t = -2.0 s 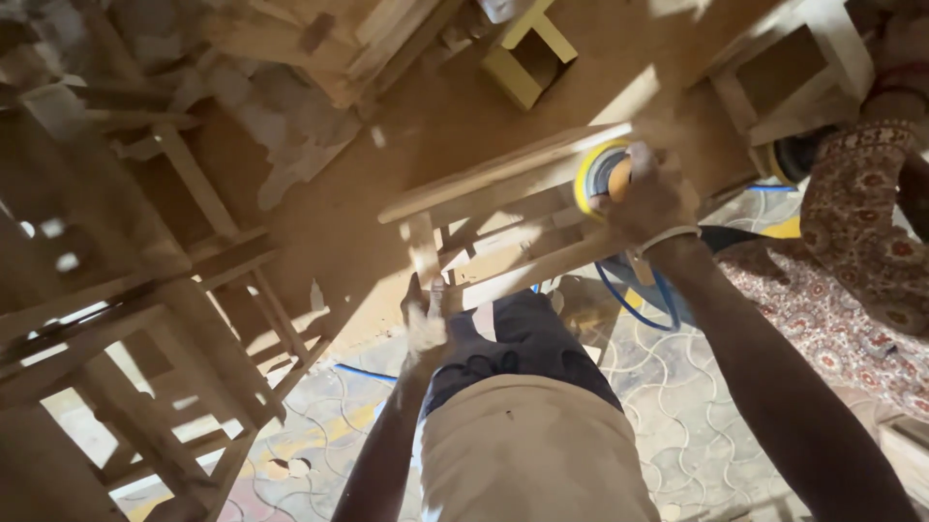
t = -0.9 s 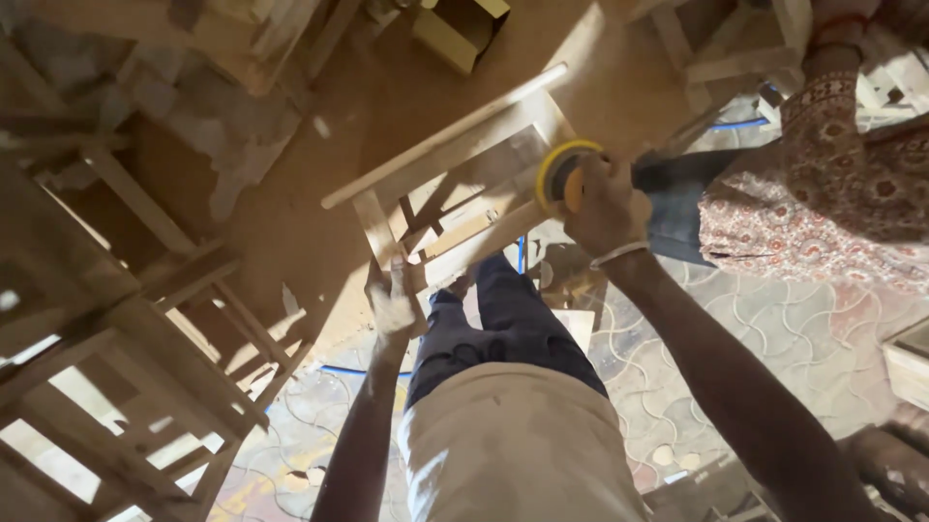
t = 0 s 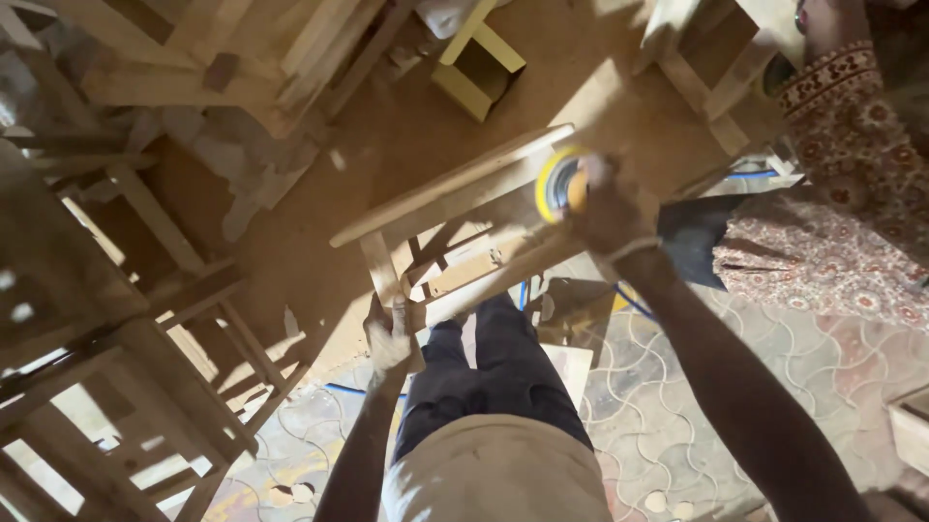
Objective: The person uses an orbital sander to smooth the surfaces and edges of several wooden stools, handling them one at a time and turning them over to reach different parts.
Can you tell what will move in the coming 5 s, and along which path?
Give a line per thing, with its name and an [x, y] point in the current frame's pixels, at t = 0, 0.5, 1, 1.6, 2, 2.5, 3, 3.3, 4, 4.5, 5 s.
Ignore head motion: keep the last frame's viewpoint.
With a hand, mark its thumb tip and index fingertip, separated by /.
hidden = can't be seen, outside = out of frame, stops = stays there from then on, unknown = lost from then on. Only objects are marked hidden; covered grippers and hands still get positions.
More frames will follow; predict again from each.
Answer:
yellow and orange orbital sander: [566, 186] [626, 233] [396, 220] [482, 252] [456, 267] [506, 221] [368, 155] [327, 181] [338, 196] [524, 56] [629, 171]
wooden stool with slotted top: [472, 232] [461, 231] [467, 201] [472, 188] [460, 200] [452, 190] [457, 172] [445, 167] [456, 178] [439, 196] [435, 205]
left hand: [399, 295]/[394, 290] [396, 295]/[391, 283] [405, 288]/[363, 282] [400, 277]/[390, 264] [436, 302]/[370, 278] [406, 267]/[377, 260] [412, 263]/[374, 252] [409, 261]/[375, 249] [385, 258]/[378, 266] [381, 262]/[374, 265] [524, 192]/[501, 175]
right hand: [563, 205]/[584, 157] [614, 252]/[644, 212] [411, 238]/[406, 191] [485, 278]/[484, 247] [463, 280]/[448, 247] [510, 230]/[519, 190] [369, 196]/[353, 152] [345, 221]/[321, 176] [331, 189]/[318, 170] [538, 79]/[551, 27] [608, 193]/[663, 151]

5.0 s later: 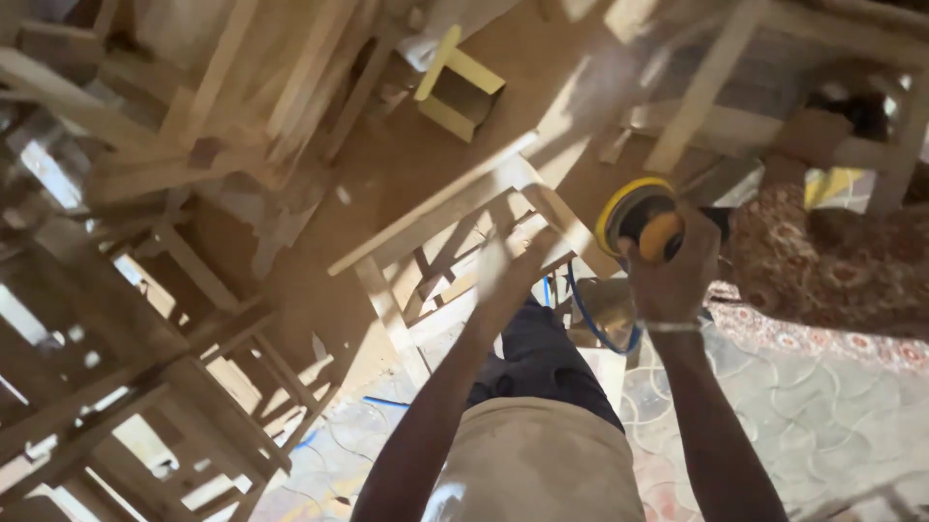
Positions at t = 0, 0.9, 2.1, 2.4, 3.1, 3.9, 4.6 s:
yellow and orange orbital sander: [644, 226] [563, 283] [384, 311] [401, 369] [418, 248] [605, 319] [574, 264]
wooden stool with slotted top: [457, 258] [507, 228] [478, 218] [477, 222] [466, 248] [485, 253] [493, 251]
left hand: [543, 245]/[521, 227] [423, 276]/[460, 265] [458, 283]/[430, 270] [453, 284]/[424, 276] [435, 297]/[422, 293] [444, 306]/[436, 303] [444, 300]/[443, 297]
right hand: [625, 246]/[677, 208] [561, 305]/[574, 232] [395, 336]/[389, 315] [427, 380]/[396, 354] [422, 277]/[429, 217] [603, 346]/[629, 286] [576, 292]/[592, 226]

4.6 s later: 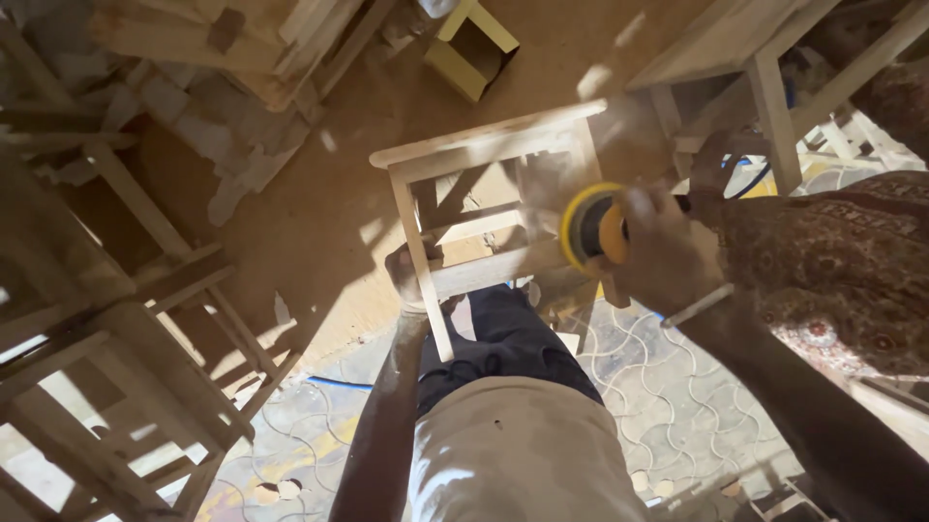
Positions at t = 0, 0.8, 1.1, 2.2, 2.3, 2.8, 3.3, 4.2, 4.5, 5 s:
yellow and orange orbital sander: [599, 229] [606, 257] [489, 267] [325, 94] [312, 96] [489, 33] [443, 73] [599, 185] [571, 277] [593, 292]
wooden stool with slotted top: [496, 210] [504, 202] [513, 190] [482, 179] [474, 170] [477, 166] [493, 179] [498, 174] [481, 169] [432, 222]
left hand: [439, 255]/[436, 252] [433, 243]/[440, 243] [432, 239]/[451, 240] [404, 236]/[354, 170] [400, 228]/[348, 164] [408, 225]/[350, 154] [419, 223]/[387, 160] [435, 208]/[381, 165] [561, 142]/[557, 131] [429, 233]/[430, 233]
right hand: [596, 259]/[626, 192] [594, 290]/[623, 227] [482, 294]/[484, 247] [355, 126]/[312, 92] [335, 114]/[281, 46] [473, 57]/outside [426, 79]/[401, 21] [587, 202]/[620, 167] [561, 288]/[591, 265] [579, 303]/[619, 284]

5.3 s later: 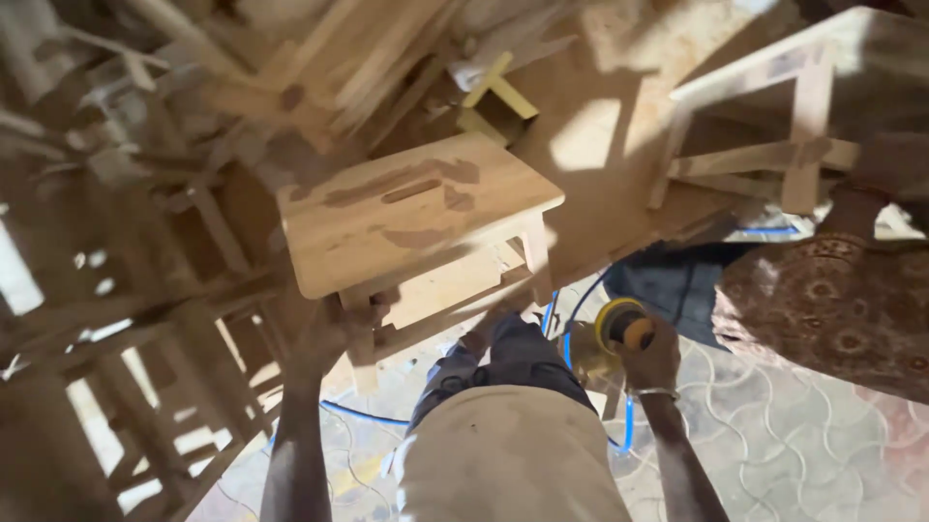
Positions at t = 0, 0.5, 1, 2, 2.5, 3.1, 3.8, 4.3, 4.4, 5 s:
yellow and orange orbital sander: [626, 328] [636, 336] [649, 337] [512, 248] [410, 319] [483, 295] [470, 295] [475, 287] [527, 265] [513, 289]
wooden stool with slotted top: [424, 246] [387, 266] [386, 268] [486, 234] [466, 241] stops
left hand: [380, 308]/[378, 294] [354, 330]/[352, 314] [291, 313]/[311, 292] [413, 307]/[415, 295] [383, 318]/[393, 306] [474, 304]/[475, 289] [457, 311]/[463, 307] [463, 308]/[471, 301] [532, 279]/[535, 274] [506, 286]/[513, 276]
right hand: [610, 344]/[648, 317] [618, 352]/[658, 328] [633, 349]/[674, 324] [499, 267]/[516, 224] [432, 331]/[427, 306] [478, 311]/[482, 299] [495, 314]/[477, 297] [480, 317]/[474, 296] [519, 305]/[516, 284] [518, 323]/[515, 294]

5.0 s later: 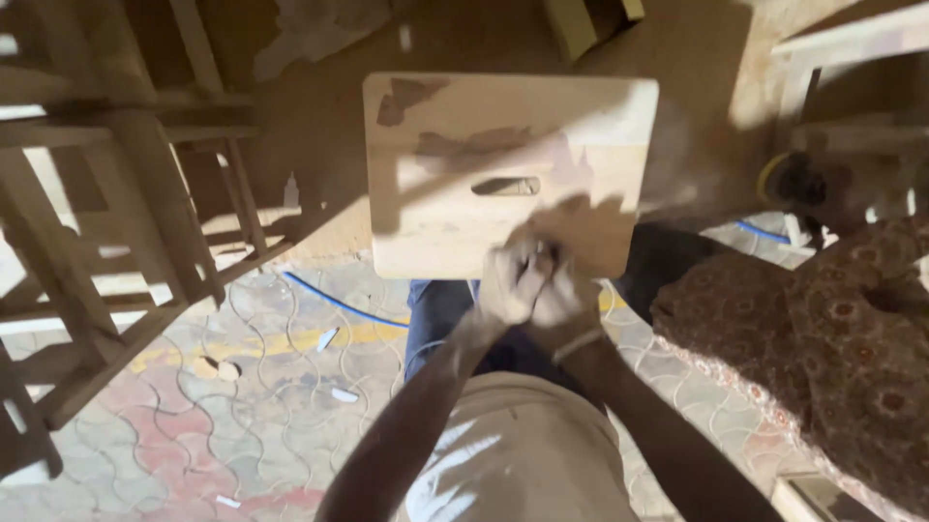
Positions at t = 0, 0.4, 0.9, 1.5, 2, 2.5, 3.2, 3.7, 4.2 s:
yellow and orange orbital sander: [540, 264] [524, 285] [543, 250] [650, 249] [667, 203] [652, 128] [642, 299] [446, 277] [655, 266]
wooden stool with slotted top: [507, 180] [507, 180] [520, 165] [527, 185] [521, 195] [520, 202] [528, 186] [560, 169] [559, 173]
left hand: [543, 262]/[553, 253] [519, 291]/[520, 268] [406, 179]/[396, 169] [421, 188]/[412, 175] [419, 183]/[408, 168] [424, 182]/[409, 166] [425, 178]/[415, 164] [446, 182]/[453, 178] [445, 192]/[438, 175]
right hand: [523, 297]/[533, 266] [509, 294]/[520, 260] [504, 253]/[531, 218] [629, 264]/[678, 235] [647, 219]/[705, 191] [654, 156]/[715, 114] [616, 298]/[665, 291] [443, 291]/[447, 283] [633, 279]/[685, 252]

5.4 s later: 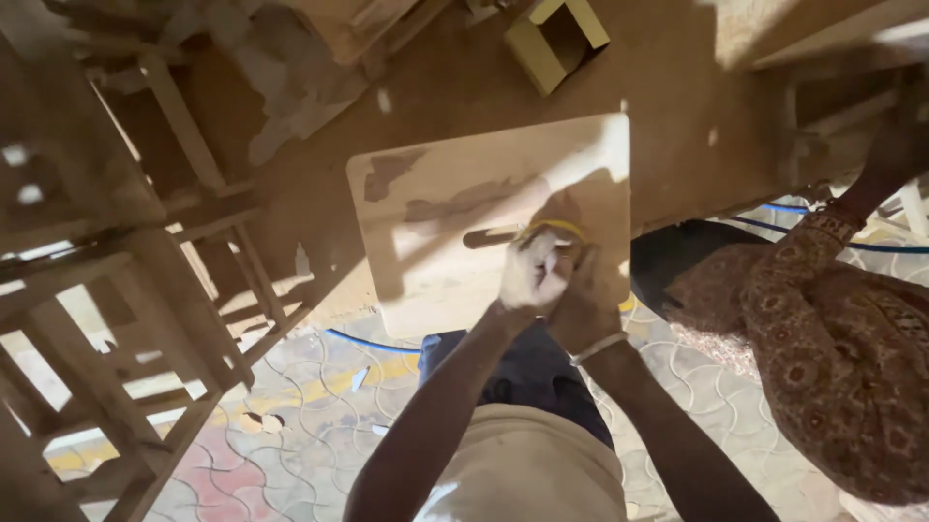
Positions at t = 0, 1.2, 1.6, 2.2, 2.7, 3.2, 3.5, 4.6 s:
yellow and orange orbital sander: [553, 251] [573, 211] [551, 191] [523, 207] [410, 195] [393, 207] [402, 239] [375, 284]
left hand: [564, 261]/[571, 247] [581, 214]/[595, 194] [555, 205]/[562, 182] [508, 207]/[500, 187] [380, 202]/[401, 178] [370, 212]/[385, 198] [387, 241]/[383, 239] [348, 300]/[359, 294]
right hand: [554, 298]/[552, 259] [565, 247]/[582, 209] [525, 228]/[551, 189] [482, 239]/[484, 220] [422, 209]/[434, 185] [419, 244]/[416, 216] [428, 287]/[422, 258] [399, 318]/[391, 294]

